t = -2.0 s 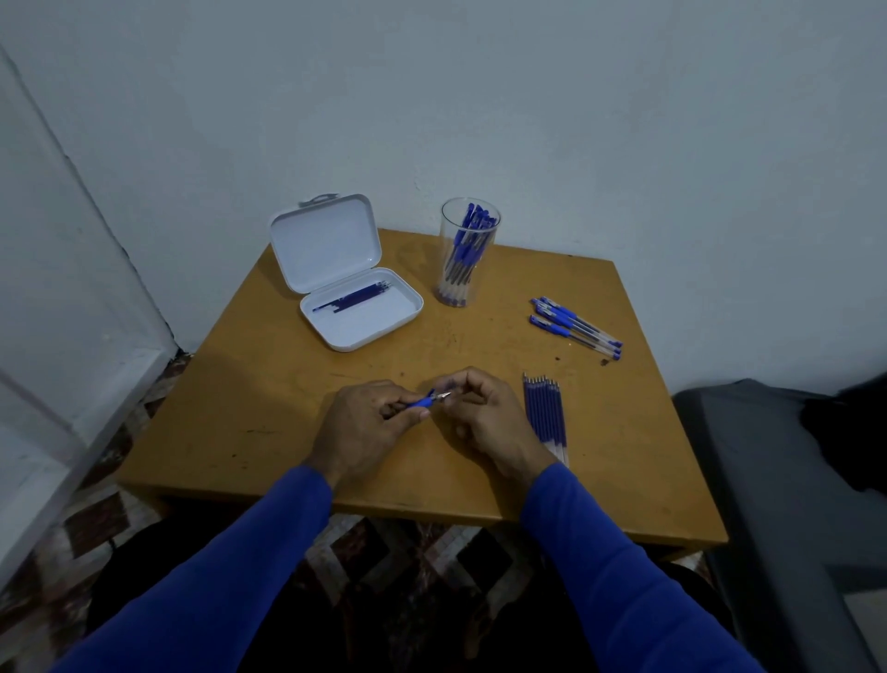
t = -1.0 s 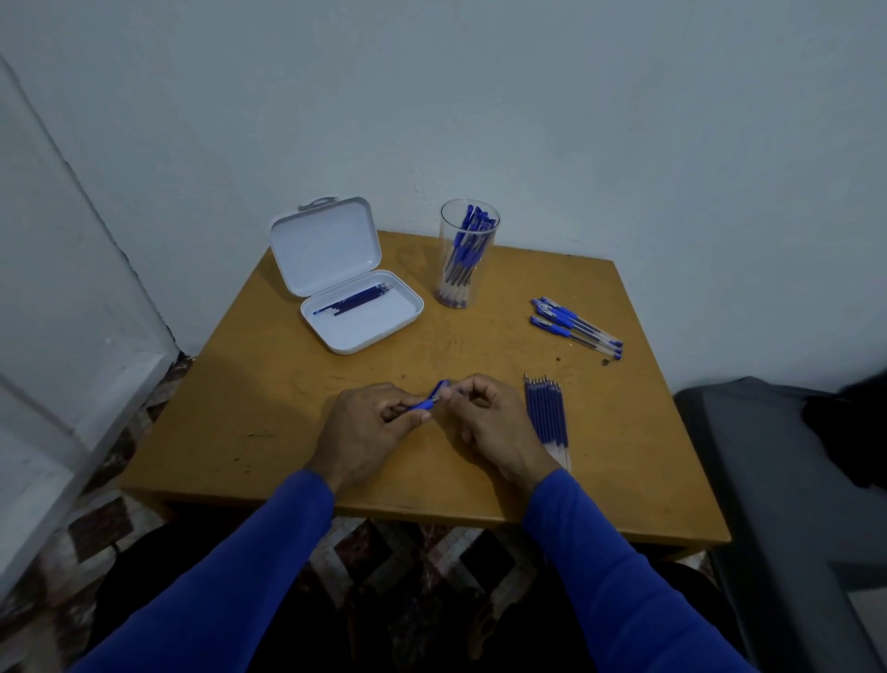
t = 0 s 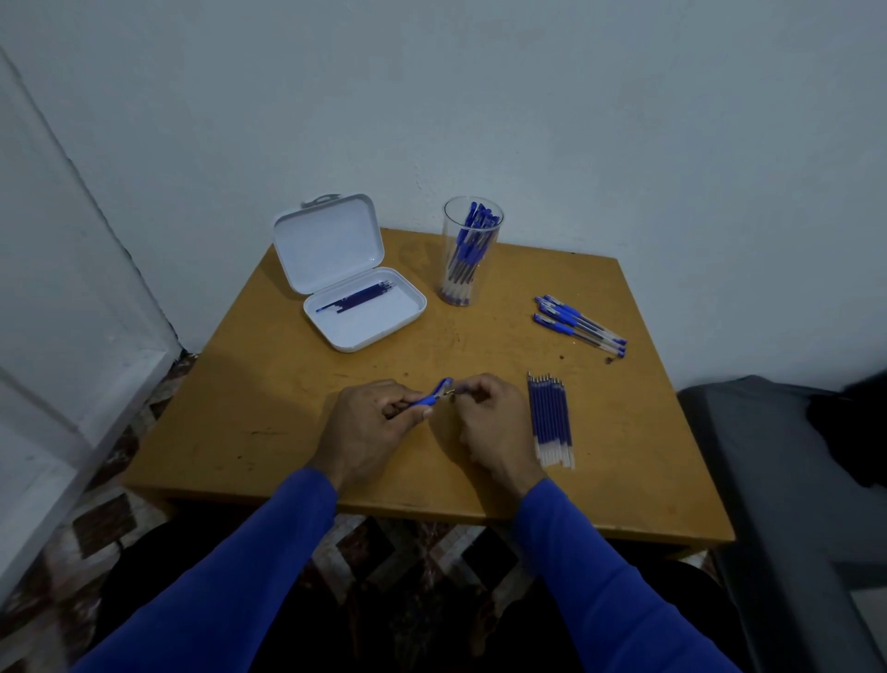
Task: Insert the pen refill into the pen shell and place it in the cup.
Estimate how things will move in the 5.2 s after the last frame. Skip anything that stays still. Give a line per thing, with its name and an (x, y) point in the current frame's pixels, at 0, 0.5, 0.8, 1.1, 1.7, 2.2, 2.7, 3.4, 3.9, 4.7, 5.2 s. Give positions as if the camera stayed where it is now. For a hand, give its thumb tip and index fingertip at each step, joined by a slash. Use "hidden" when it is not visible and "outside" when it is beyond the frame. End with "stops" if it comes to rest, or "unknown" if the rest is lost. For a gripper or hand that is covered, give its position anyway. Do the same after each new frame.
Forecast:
clear pen shell with blue grip: (416, 405) (415, 404) (414, 404) (415, 404) (415, 402) (414, 403) (414, 403) (349, 356) (276, 341) (279, 346) (304, 354)
blue pen refill with clear end: hidden (448, 387) (463, 383) (487, 372) (525, 395) (526, 396) (526, 396) (523, 408) hidden hidden hidden
blue pen refill: hidden hidden hidden hidden hidden hidden hidden hidden hidden (336, 306) (352, 342)
left hand: (428, 408)/(428, 395) (427, 408)/(428, 395) (428, 407)/(429, 396) (427, 407)/(429, 393) (427, 407)/(429, 394) (428, 408)/(430, 395) (428, 407)/(430, 394) (367, 359)/(364, 345) (288, 341)/(287, 327) (290, 345)/(287, 331) (315, 351)/(318, 339)
right hand: (459, 387)/(454, 388) (463, 377)/(455, 381) (476, 368)/(464, 373) (490, 363)/(490, 350) (522, 390)/(526, 391) (524, 392)/(529, 391) (528, 391)/(528, 393) (425, 345)/(425, 349) (364, 304)/(352, 299) (354, 310)/(346, 301) (359, 333)/(351, 325)

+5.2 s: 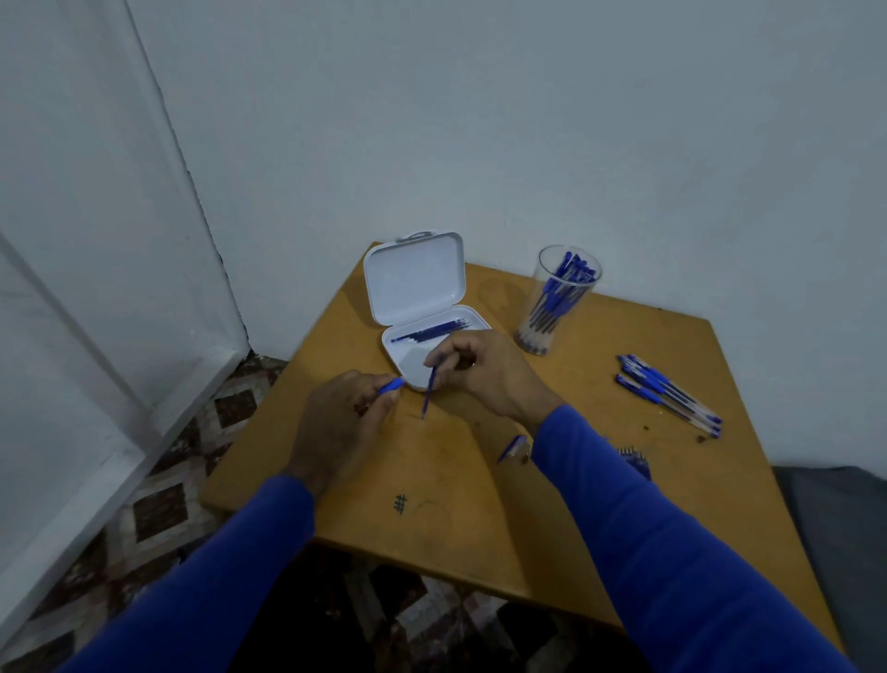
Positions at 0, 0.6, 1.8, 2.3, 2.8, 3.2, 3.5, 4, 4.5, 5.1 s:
clear pen shell with blue grip: (380, 391) (480, 439) (496, 447) (495, 451) (498, 458) stops
small metal pen tip: (525, 459) hidden hidden (530, 453) (542, 449) (540, 448) (536, 449) stops
blue pen refill: (430, 386) (564, 393) (539, 430) (527, 439) hidden hidden hidden hidden hidden hidden
left hand: (391, 390)/(395, 377) (493, 440)/(498, 424) (507, 448)/(514, 434) (508, 451)/(512, 432) (511, 459)/(515, 440) (510, 459)/(512, 440) (512, 460)/(514, 441) stops
right hand: (437, 378)/(431, 368) (544, 404)/(542, 412) (558, 409)/(548, 424) (531, 451)/(531, 437) (560, 446)/(553, 439) (557, 444)/(550, 439) (544, 449)/(536, 443) (537, 457)/(533, 440) (538, 447)/(530, 457) (537, 444)/(534, 449)

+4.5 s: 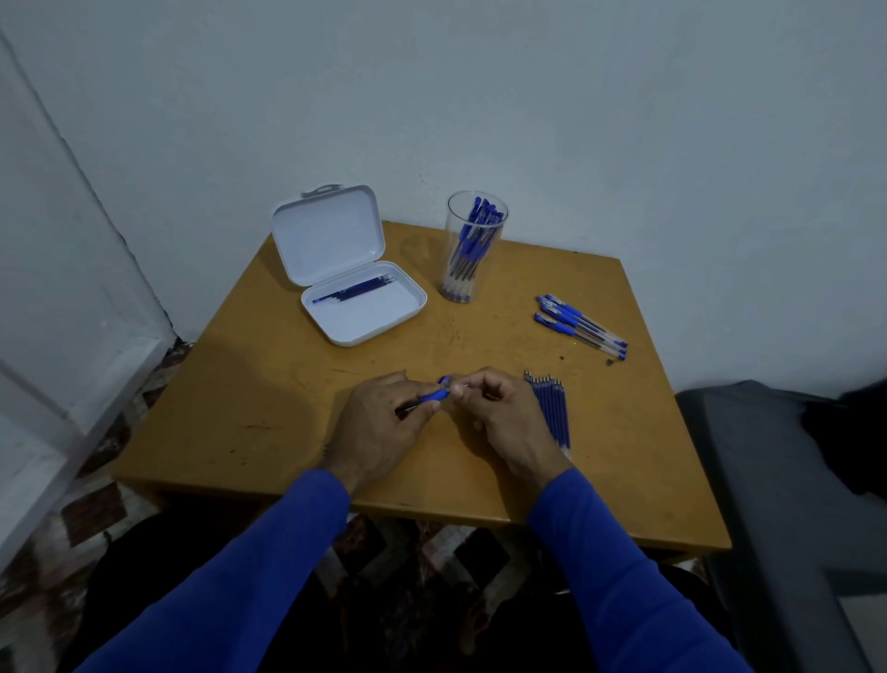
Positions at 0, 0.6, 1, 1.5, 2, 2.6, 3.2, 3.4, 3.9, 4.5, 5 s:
clear pen shell with blue grip: (421, 400) (422, 400) (423, 401) (422, 398) (417, 392) (418, 394) (418, 394) (419, 395) (423, 398) (424, 389) (490, 257)
blue and clear pen cap: (443, 382) (443, 382) (443, 382) (443, 382) (455, 377) (470, 371) (463, 374) (456, 376) (456, 384) (459, 368) (520, 196)
left hand: (438, 400)/(442, 381) (437, 400)/(441, 382) (438, 401)/(442, 382) (433, 398)/(437, 381) (428, 390)/(430, 375) (429, 393)/(432, 378) (428, 394)/(433, 376) (427, 394)/(429, 373) (427, 396)/(433, 380) (427, 387)/(433, 368) (468, 360)/(463, 328)
right hand: (458, 381)/(453, 392) (456, 378)/(455, 384) (459, 385)/(452, 378) (463, 373)/(452, 380) (444, 376)/(443, 374) (481, 366)/(484, 361) (463, 370)/(468, 364) (459, 375)/(464, 366) (461, 381)/(467, 378) (463, 369)/(469, 360) (514, 215)/(515, 202)

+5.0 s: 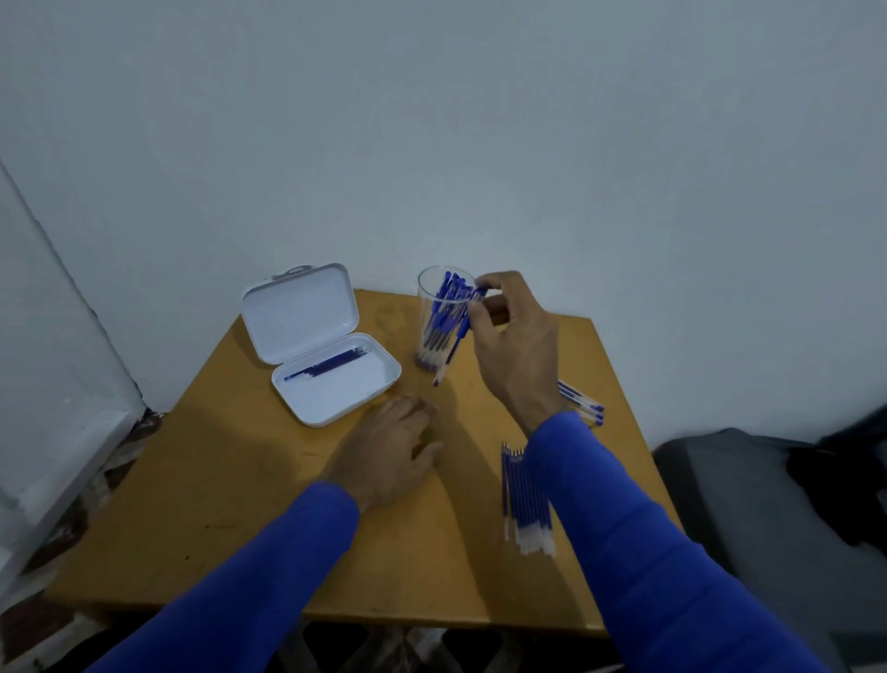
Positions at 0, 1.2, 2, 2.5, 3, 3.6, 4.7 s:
clear pen shell with blue grip: (457, 340) (444, 322) hidden hidden hidden hidden hidden
blue and clear pen cap: (475, 298) (458, 286) hidden hidden hidden hidden hidden
clear pen shell with blue grip: (571, 407) hidden (557, 404) (555, 406) (515, 397) (394, 480) (381, 479)
blue and clear pen cap: hidden hidden (520, 388) (518, 396) (479, 380) (413, 419) (416, 456)
left hand: (442, 438)/(437, 403) (450, 427)/(444, 395) (451, 428)/(446, 397) (450, 427)/(444, 396) (430, 450)/(430, 428) (376, 454)/(390, 449) (397, 476)/(398, 479)
right hand: (478, 300)/(479, 287) (454, 279)/(446, 274) (541, 399)/(535, 389) (532, 399)/(532, 395) (494, 386)/(490, 377) (406, 426)/(410, 414) (410, 459)/(404, 452)

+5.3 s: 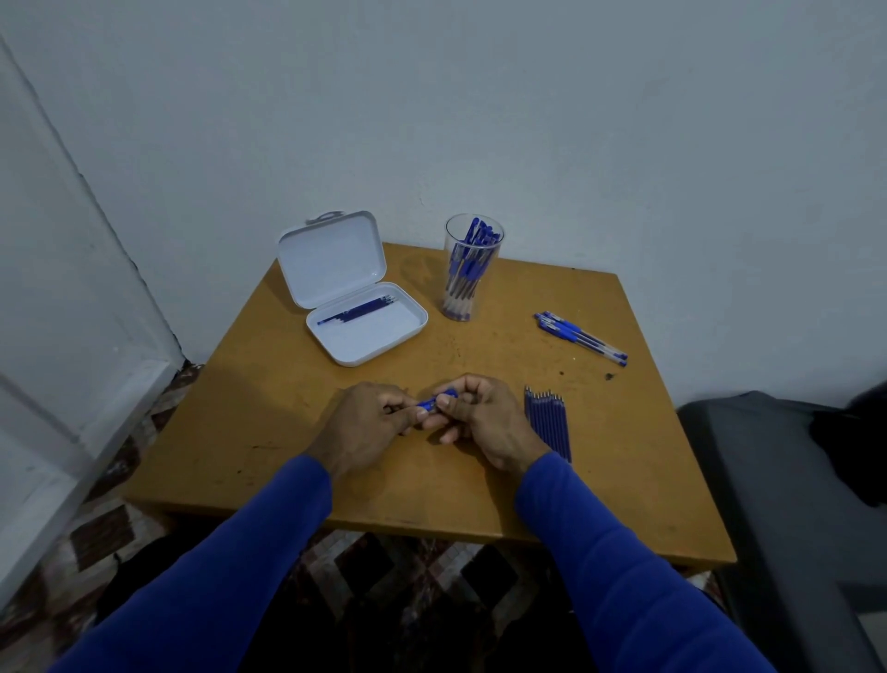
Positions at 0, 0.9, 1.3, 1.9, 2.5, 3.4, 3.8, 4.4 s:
blue and clear pen cap: (445, 397) (459, 384) (452, 393) (434, 389) stops
right hand: (439, 396)/(433, 394) (457, 380)/(451, 380) (442, 391)/(446, 388) (459, 369)/(449, 385) (442, 399)/(441, 403) (441, 409)/(435, 396) (442, 404)/(436, 387) (465, 380)/(463, 381)

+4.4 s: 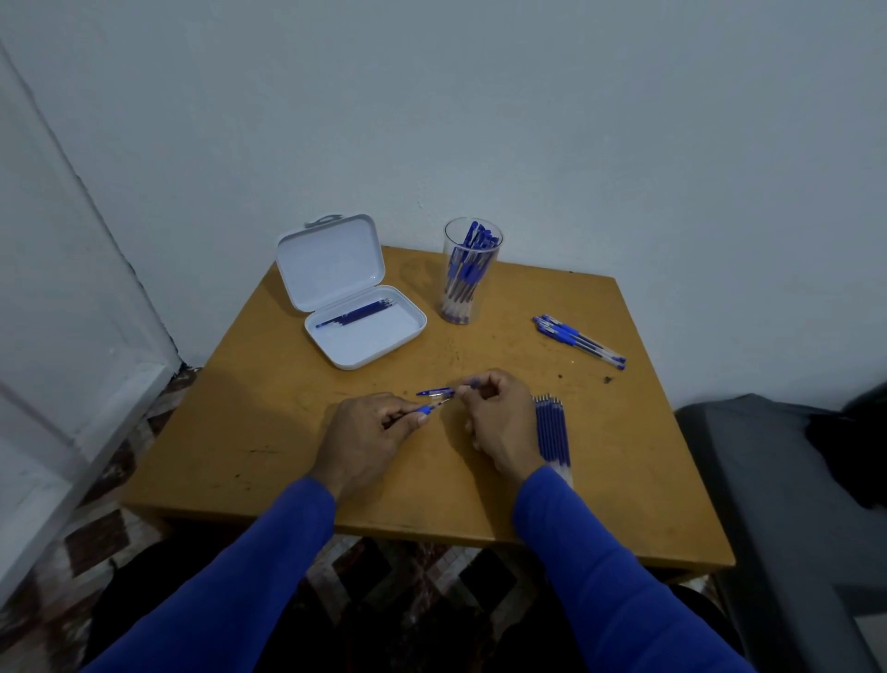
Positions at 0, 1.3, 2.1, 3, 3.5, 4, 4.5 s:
blue pen refill with clear end: (438, 405) hidden (454, 391) (508, 405) (511, 407) (521, 404) hidden
right hand: (464, 383)/(463, 385) (442, 388)/(443, 408) (465, 377)/(458, 381) (506, 402)/(512, 396) (513, 401)/(523, 401) (522, 403)/(525, 396) (511, 394)/(514, 388)

